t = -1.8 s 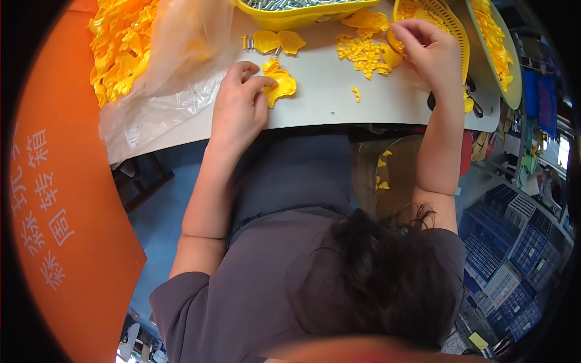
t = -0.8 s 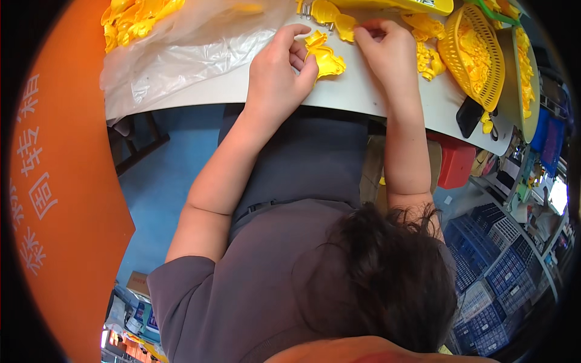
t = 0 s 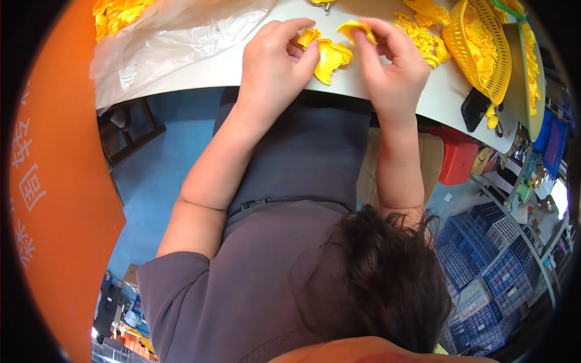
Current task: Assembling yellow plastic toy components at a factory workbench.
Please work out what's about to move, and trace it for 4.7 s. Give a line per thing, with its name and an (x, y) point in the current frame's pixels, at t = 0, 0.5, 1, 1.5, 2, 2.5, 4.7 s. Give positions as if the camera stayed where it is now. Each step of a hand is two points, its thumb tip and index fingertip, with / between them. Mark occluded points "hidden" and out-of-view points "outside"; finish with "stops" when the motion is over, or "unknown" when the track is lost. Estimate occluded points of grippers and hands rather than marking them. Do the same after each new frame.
yellow toy body half-shell: (329, 56) (331, 60) (343, 69) (332, 68) (331, 68) (331, 68) (343, 77)
yellow oval plastic cover: (355, 30) (344, 36) (345, 41) (339, 43) (336, 47) (335, 46) (347, 52)
left hand: (315, 43)/(306, 23) (320, 44)/(317, 35) (319, 46)/(320, 41) (325, 47)/(328, 34) (320, 38)/(323, 34) (322, 38)/(324, 37) (338, 53)/(351, 39)
right hand: (358, 32)/(363, 17) (353, 41)/(356, 29) (350, 46)/(350, 31) (349, 46)/(347, 31) (344, 50)/(339, 39) (343, 47)/(340, 38) (356, 60)/(352, 43)

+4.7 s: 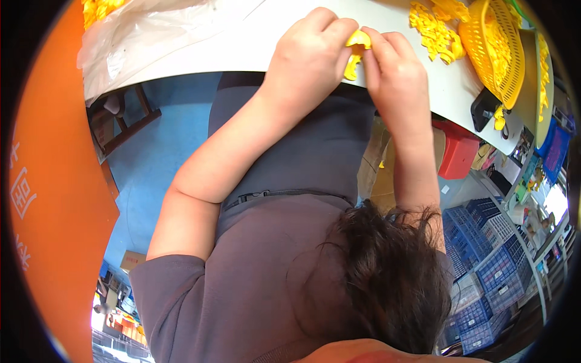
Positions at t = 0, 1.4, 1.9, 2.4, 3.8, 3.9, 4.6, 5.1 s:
yellow toy body half-shell: (351, 65) (331, 46) (333, 44) (335, 45) (338, 52) (338, 50) (334, 48) (333, 52)
yellow oval plastic cover: (359, 38) (338, 27) (339, 26) (337, 26) (336, 33) (334, 32) (331, 29) (329, 32)
left hand: (347, 39)/(363, 24) (330, 57)/(325, 25) (333, 56)/(324, 26) (324, 54)/(323, 22) (318, 61)/(316, 29) (320, 62)/(318, 29) (318, 59)/(315, 26) (314, 61)/(313, 28)
right hand: (365, 47)/(362, 29) (357, 46)/(362, 45) (358, 43)/(363, 42) (363, 52)/(363, 44) (541, 87)/(543, 92) (537, 87)/(538, 93) (531, 74)/(530, 76) (478, 110)/(469, 87)

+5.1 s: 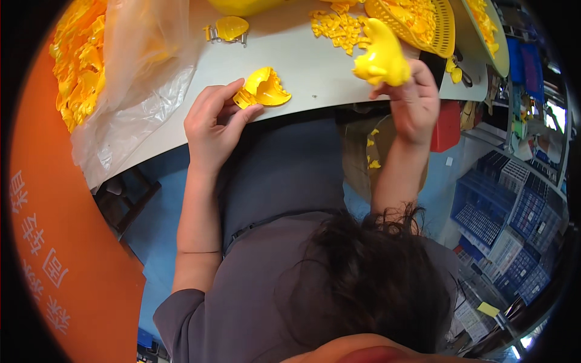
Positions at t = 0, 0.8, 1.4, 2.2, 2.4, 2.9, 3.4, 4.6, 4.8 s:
yellow toy body half-shell: (382, 56) (500, 23) hidden hidden hidden hidden hidden hidden hidden
yellow toy body half-shell: hidden hidden hidden (443, 13) (378, 54) (318, 67) (322, 63) (267, 81) (256, 84)
left hand: (256, 106)/(243, 80) (257, 101)/(247, 75) (246, 105)/(235, 77) (254, 98)/(244, 71) (250, 97)/(241, 69) (245, 100)/(235, 73) (245, 104)/(234, 74) (262, 97)/(250, 67) (258, 104)/(241, 83)
right hand: (412, 81)/(396, 64) (508, 30)/(507, 31) (458, 24)/(456, 17) (437, 18)/(448, 8) (376, 70)/(382, 33) (332, 59)/(351, 47) (310, 79)/(335, 47) (282, 102)/(261, 71) (280, 103)/(261, 70)

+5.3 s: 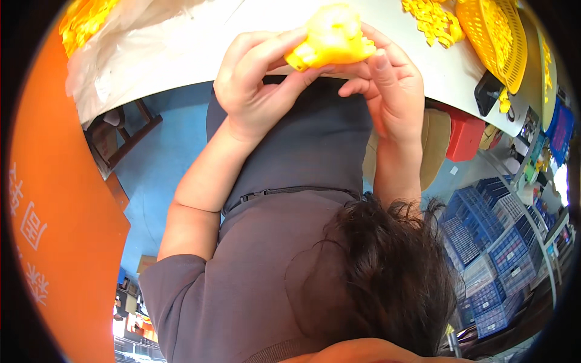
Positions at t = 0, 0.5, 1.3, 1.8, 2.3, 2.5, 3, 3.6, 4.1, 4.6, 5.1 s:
yellow toy body half-shell: (330, 49) (360, 62) (360, 82) (370, 79) (377, 55) (380, 59) (403, 63) hidden hidden hidden hidden
yellow toy body half-shell: (335, 32) (360, 48) (360, 67) (373, 65) (384, 43) (389, 46) (415, 53) hidden hidden hidden hidden
yellow toy body half-shell: hidden hidden hidden hidden hidden hidden hidden hidden (290, 7) (296, 21) (316, 28)
left hand: (315, 62)/(307, 30) (344, 111)/(323, 40) (365, 106)/(373, 48) (383, 115)/(387, 42) (395, 85)/(388, 13) (385, 93)/(392, 27) (380, 108)/(384, 26) unknown
right hand: (371, 49)/(351, 24) (382, 78)/(372, 33) (385, 90)/(380, 61) (414, 84)/(398, 57) (414, 56)/(378, 26) (427, 84)/(391, 22) (426, 113)/(412, 15) unknown

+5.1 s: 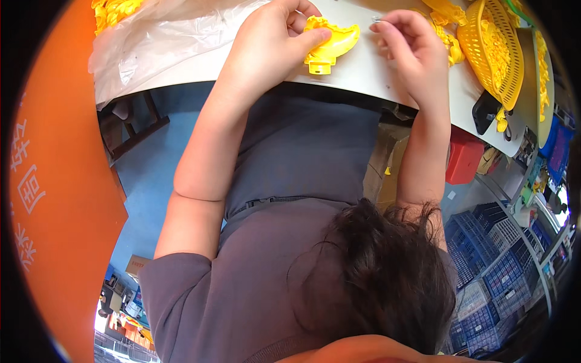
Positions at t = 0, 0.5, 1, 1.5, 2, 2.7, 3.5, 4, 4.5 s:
yellow oval plastic cover: outside outside outside outside outside outside outside outside (334, 0)
yellow toy body half-shell: (329, 44) (343, 53) (343, 59) (340, 69) (349, 65) (342, 60) (340, 56) (340, 57) (344, 55)
small metal pin: (377, 20) (375, 37) (360, 39) (359, 44) hidden hidden (369, 56) stops
left hand: (322, 34)/(316, 22) (335, 34)/(345, 25) (350, 49)/(350, 39) (354, 61)/(343, 49) (367, 53)/(359, 33) (335, 59)/(333, 39) (327, 58)/(330, 31) (329, 58)/(328, 31) (334, 56)/(332, 27)
right hand: (379, 29)/(377, 23) (389, 45)/(383, 29) (374, 45)/(367, 32) (371, 53)/(366, 40) (373, 53)/(368, 37) (378, 51)/(377, 40) (462, 39)/(467, 41) (476, 22)/(479, 15) outside

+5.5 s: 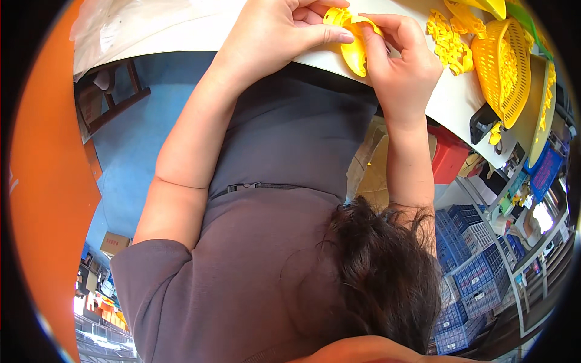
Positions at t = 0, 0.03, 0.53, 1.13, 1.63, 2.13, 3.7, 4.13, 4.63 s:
yellow oval plastic cover: (367, 25) (367, 24) (370, 25) (368, 27) (368, 35) (372, 35) (352, 63) (355, 50) (364, 48)
yellow toy body half-shell: (351, 44) (351, 44) (355, 46) (354, 46) (351, 53) (359, 52) (345, 79) (349, 75) (356, 72)
left hand: (344, 36)/(344, 10) (344, 36)/(344, 10) (348, 31)/(346, 7) (346, 26)/(346, 5) (343, 33)/(343, 14) (350, 31)/(350, 14) (330, 59)/(342, 46) (336, 49)/(343, 39) (344, 55)/(350, 40)
right hand: (368, 25)/(372, 17) (367, 25)/(371, 18) (372, 28)/(379, 29) (372, 30)/(381, 29) (366, 38)/(380, 33) (382, 44)/(384, 25) (364, 76)/(377, 62) (382, 64)/(383, 52) (382, 70)/(379, 52)

